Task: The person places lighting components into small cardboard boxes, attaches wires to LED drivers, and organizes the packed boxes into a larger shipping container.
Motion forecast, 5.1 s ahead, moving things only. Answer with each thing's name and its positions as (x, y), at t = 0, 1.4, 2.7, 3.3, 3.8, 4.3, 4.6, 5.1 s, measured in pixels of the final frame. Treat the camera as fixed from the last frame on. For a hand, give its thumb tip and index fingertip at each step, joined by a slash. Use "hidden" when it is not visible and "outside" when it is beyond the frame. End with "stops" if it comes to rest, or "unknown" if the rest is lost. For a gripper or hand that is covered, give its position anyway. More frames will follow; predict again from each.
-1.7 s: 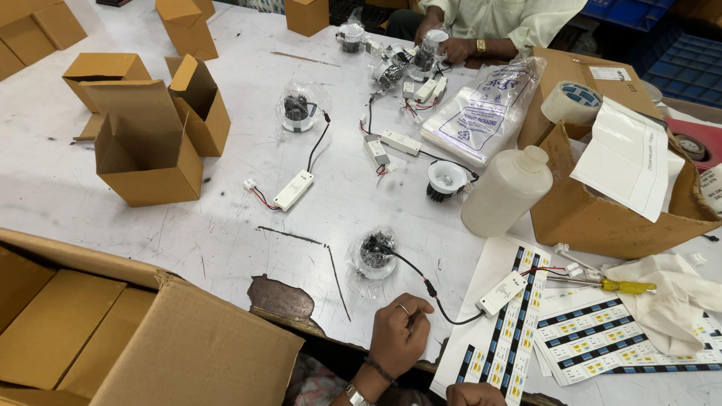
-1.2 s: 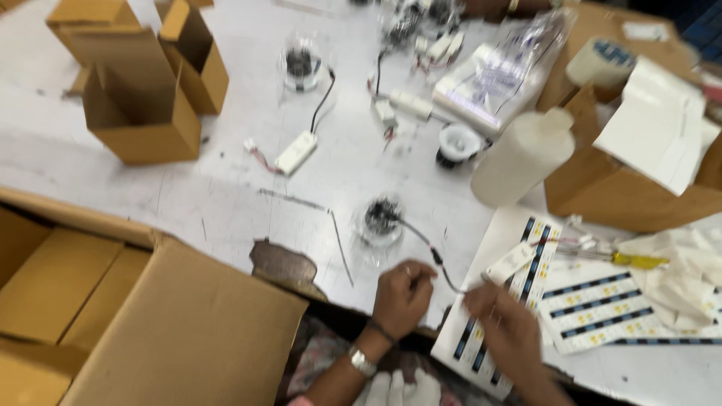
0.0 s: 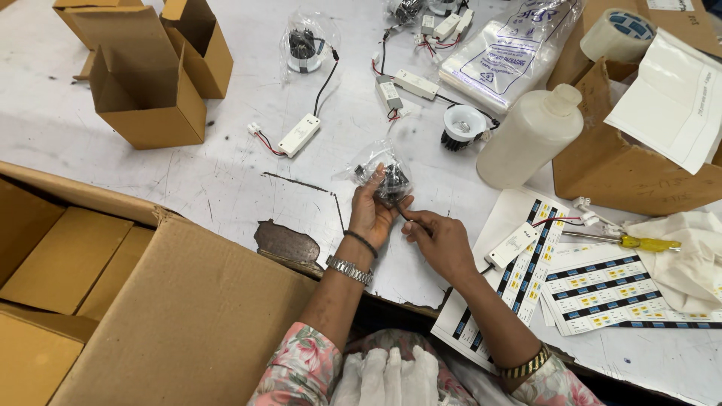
plastic-wrapped downlight with cable and white driver: (387, 180) (429, 181) (439, 106) (400, 174) hidden hidden hidden (389, 153)
small brown cardboard box: (148, 96) (134, 94) (416, 145) (447, 141) (405, 152) (407, 151) (419, 152) (387, 128)
left hand: (377, 169)/(389, 173) (177, 56)/(134, 50) (378, 123)/(361, 86) (374, 171)/(360, 137) (391, 186)/(391, 154) (364, 191)/(342, 209) (412, 220)/(396, 209) (391, 213)/(388, 210)
right hand: (410, 226)/(406, 213) (439, 166)/(430, 165) (432, 108)/(455, 72) (390, 183)/(401, 164) (385, 163)/(388, 155) (409, 193)/(414, 177) (436, 190)/(449, 158) (358, 92)/(380, 73)

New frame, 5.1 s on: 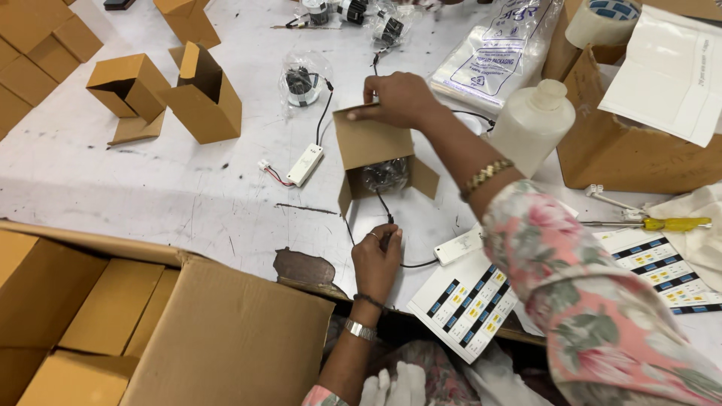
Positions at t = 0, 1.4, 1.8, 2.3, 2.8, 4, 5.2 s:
plastic-wrapped downlight with cable and white driver: (386, 175) (371, 173) (388, 182) (376, 194) (382, 193) stops
small brown cardboard box: (379, 152) (363, 142) (376, 162) stops
partly used sticker label sheet: (474, 288) (474, 288) (474, 288) (474, 288) (474, 288) (474, 288) (499, 261)
left hand: (397, 231)/(395, 228) (378, 207)/(369, 188) (383, 191)/(383, 180) (397, 227)/(392, 220) (396, 243)/(386, 234) (522, 294)/(512, 255) (468, 277)/(460, 235)
right hand: (351, 122)/(370, 100) (361, 137)/(340, 107) (406, 180)/(420, 163) (414, 200)/(411, 205) (426, 222)/(417, 212) (492, 216)/(453, 217) (487, 288)/(483, 270)

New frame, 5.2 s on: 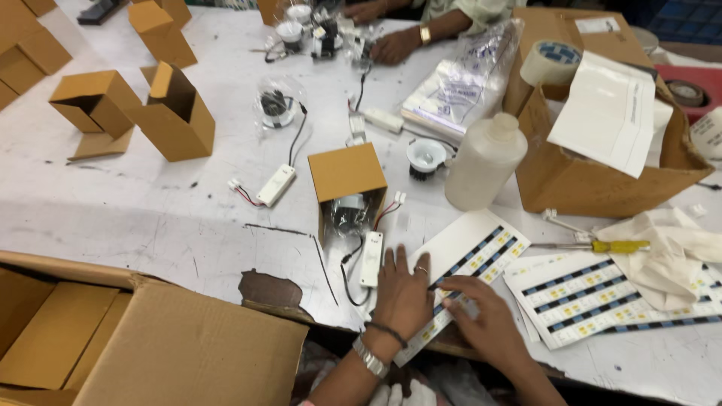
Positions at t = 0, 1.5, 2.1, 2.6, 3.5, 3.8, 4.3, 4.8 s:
partly used sticker label sheet: (457, 276) (484, 282) (475, 279) (475, 293) stops
small sticker label: hidden (450, 324) (449, 320) (500, 330) (399, 225) (385, 236) (372, 249) (367, 249)
left hand: (430, 293)/(422, 252) (450, 297)/(454, 262) (446, 292)/(454, 262) (444, 305)/(448, 279) (364, 242)/(369, 233) (375, 258)/(375, 237) (375, 269)/(370, 242) (376, 270)/(370, 245)
right hand: (448, 303)/(444, 285) (456, 311)/(460, 305) (460, 317)/(467, 292) (524, 328)/(526, 321) (407, 231)/(406, 224) (399, 233)/(402, 236) (385, 241)/(389, 242) (380, 241)/(387, 241)

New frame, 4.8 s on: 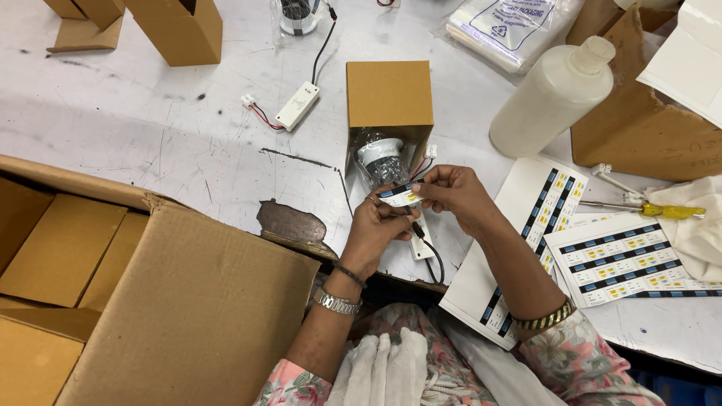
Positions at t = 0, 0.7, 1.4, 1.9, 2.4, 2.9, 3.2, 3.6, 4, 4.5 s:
left hand: (409, 219)/(403, 190) (412, 217)/(400, 188) (415, 218)/(405, 188) (395, 199)/(404, 189) (397, 201)/(403, 191) (393, 202)/(397, 189) (382, 201)/(373, 195) (393, 190)/(401, 206) (403, 189)/(404, 201) (396, 190)/(399, 200)
right hand: (417, 187)/(423, 189) (412, 190)/(426, 188) (406, 198)/(425, 192) (405, 199)/(420, 183) (402, 196)/(406, 172) (403, 195)/(408, 169) (398, 196)/(401, 167) (402, 195)/(408, 166) (412, 199)/(416, 165) (415, 189)/(419, 164)

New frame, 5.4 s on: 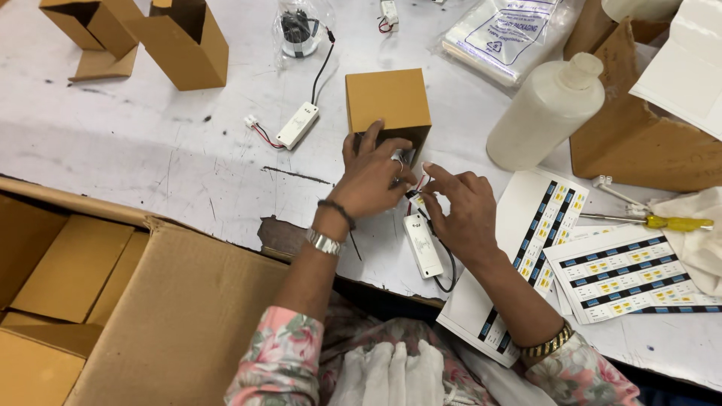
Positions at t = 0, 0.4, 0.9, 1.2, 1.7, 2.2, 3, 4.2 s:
plastic-wrapped downlight with cable and white driver: (400, 158) (390, 148) (384, 147) (384, 148) (384, 149) (378, 150) (375, 145) (381, 143)
left hand: (404, 190)/(413, 186) (415, 188)/(416, 187) (413, 192)/(418, 191) (415, 191)/(418, 191) (416, 188)/(417, 190) (417, 185)/(415, 184) (422, 189)/(417, 189) (422, 175)/(420, 165)
right hand: (425, 194)/(427, 164) (431, 192)/(436, 161) (431, 192)/(435, 160) (430, 190)/(436, 158) (430, 191)/(435, 158) (428, 194)/(418, 178) (427, 197)/(418, 184) (426, 201)/(418, 163)

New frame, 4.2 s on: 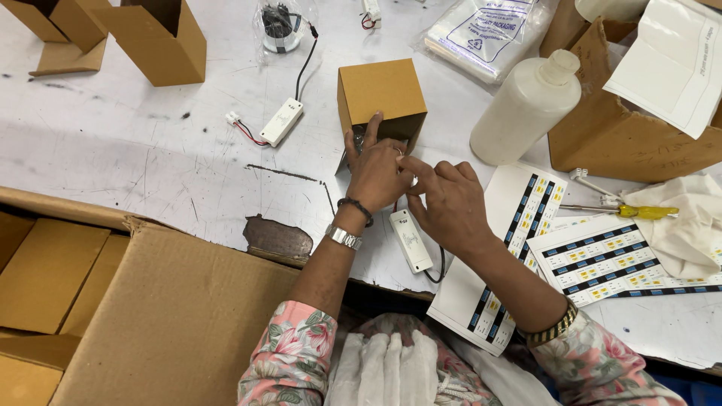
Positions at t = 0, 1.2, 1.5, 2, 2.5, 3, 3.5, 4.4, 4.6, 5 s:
plastic-wrapped downlight with cable and white driver: (363, 140) (381, 141) (365, 142) (374, 169) (374, 166) (373, 166) (374, 169) (377, 173) (375, 180) (369, 175)
small brown cardboard box: (381, 101) (367, 101) stops
small sticker label: hidden hidden hidden (409, 184) (406, 186) (406, 187) (409, 187) (405, 190) (401, 203) (394, 227)
left hand: (405, 170)/(403, 160) (398, 165)/(398, 170) (404, 159)/(405, 155) (402, 199)/(400, 196) (406, 188)/(404, 198) (404, 199)/(410, 192) (421, 200)/(418, 190) (419, 217)/(424, 207) (423, 206)/(426, 204) (416, 199)/(418, 184)
right hand: (412, 196)/(404, 158) (411, 199)/(421, 164) (410, 192)/(408, 144) (424, 177)/(423, 105) (417, 182)/(399, 111) (402, 186)/(399, 115) (414, 177)/(409, 118) (406, 200)/(389, 140) (400, 202)/(379, 147) (411, 215)/(415, 164)

